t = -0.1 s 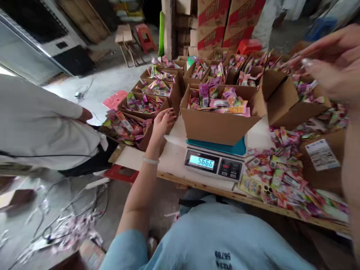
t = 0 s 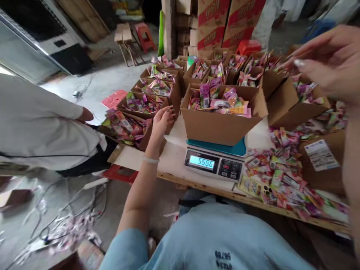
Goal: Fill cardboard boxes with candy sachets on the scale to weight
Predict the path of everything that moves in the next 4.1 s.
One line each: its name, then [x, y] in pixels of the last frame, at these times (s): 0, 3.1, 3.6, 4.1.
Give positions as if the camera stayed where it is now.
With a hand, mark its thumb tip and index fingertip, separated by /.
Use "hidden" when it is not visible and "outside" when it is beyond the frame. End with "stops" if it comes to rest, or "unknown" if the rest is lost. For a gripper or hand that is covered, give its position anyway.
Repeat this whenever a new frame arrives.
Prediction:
labelled cardboard box of candy sachets: [325, 160] [342, 115] [231, 119] [231, 119]
right hand: [291, 62]/[286, 60] [355, 145]/[350, 144] unknown

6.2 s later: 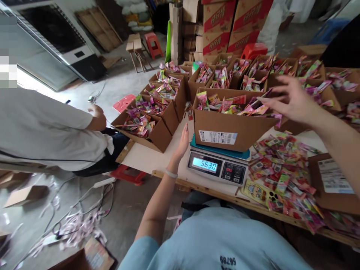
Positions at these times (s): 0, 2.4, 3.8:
cardboard box of candy sachets: [254, 81] [258, 100] [229, 118]
left hand: [186, 124]/[189, 121] [223, 86]/[224, 77] [185, 109]/[187, 104]

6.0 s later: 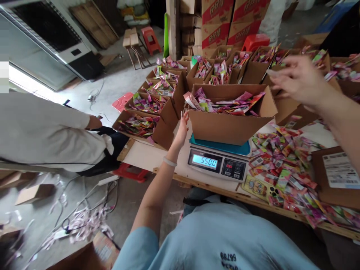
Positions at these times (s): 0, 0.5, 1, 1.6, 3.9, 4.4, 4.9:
cardboard box of candy sachets: [220, 75] [220, 75] [220, 75] [220, 75] [246, 92] [258, 84] [230, 118]
left hand: [180, 112]/[189, 108] [172, 109]/[182, 104] [173, 103]/[181, 96] [169, 103]/[177, 96] [229, 84]/[228, 93] [212, 86]/[212, 89] [187, 108]/[190, 109]
right hand: [267, 76]/[279, 63] [271, 134]/[287, 135] [274, 146]/[283, 146] [254, 159]/[255, 161] unknown

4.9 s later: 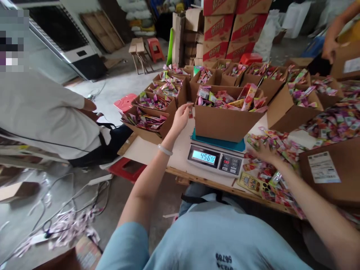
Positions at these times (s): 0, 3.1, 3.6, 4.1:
left hand: [190, 106]/[193, 107] [202, 90]/[199, 80] [197, 84]/[197, 78] [199, 87]/[199, 81]

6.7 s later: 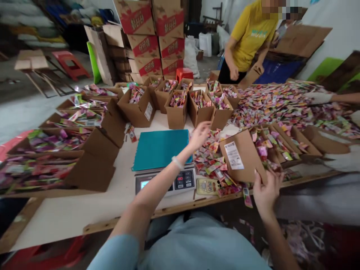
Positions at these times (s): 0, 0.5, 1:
labelled cardboard box of candy sachets: [245, 156] [228, 133] [168, 137]
right hand: [255, 176]/[260, 165] [242, 157]/[248, 149] [202, 138]/[210, 120]

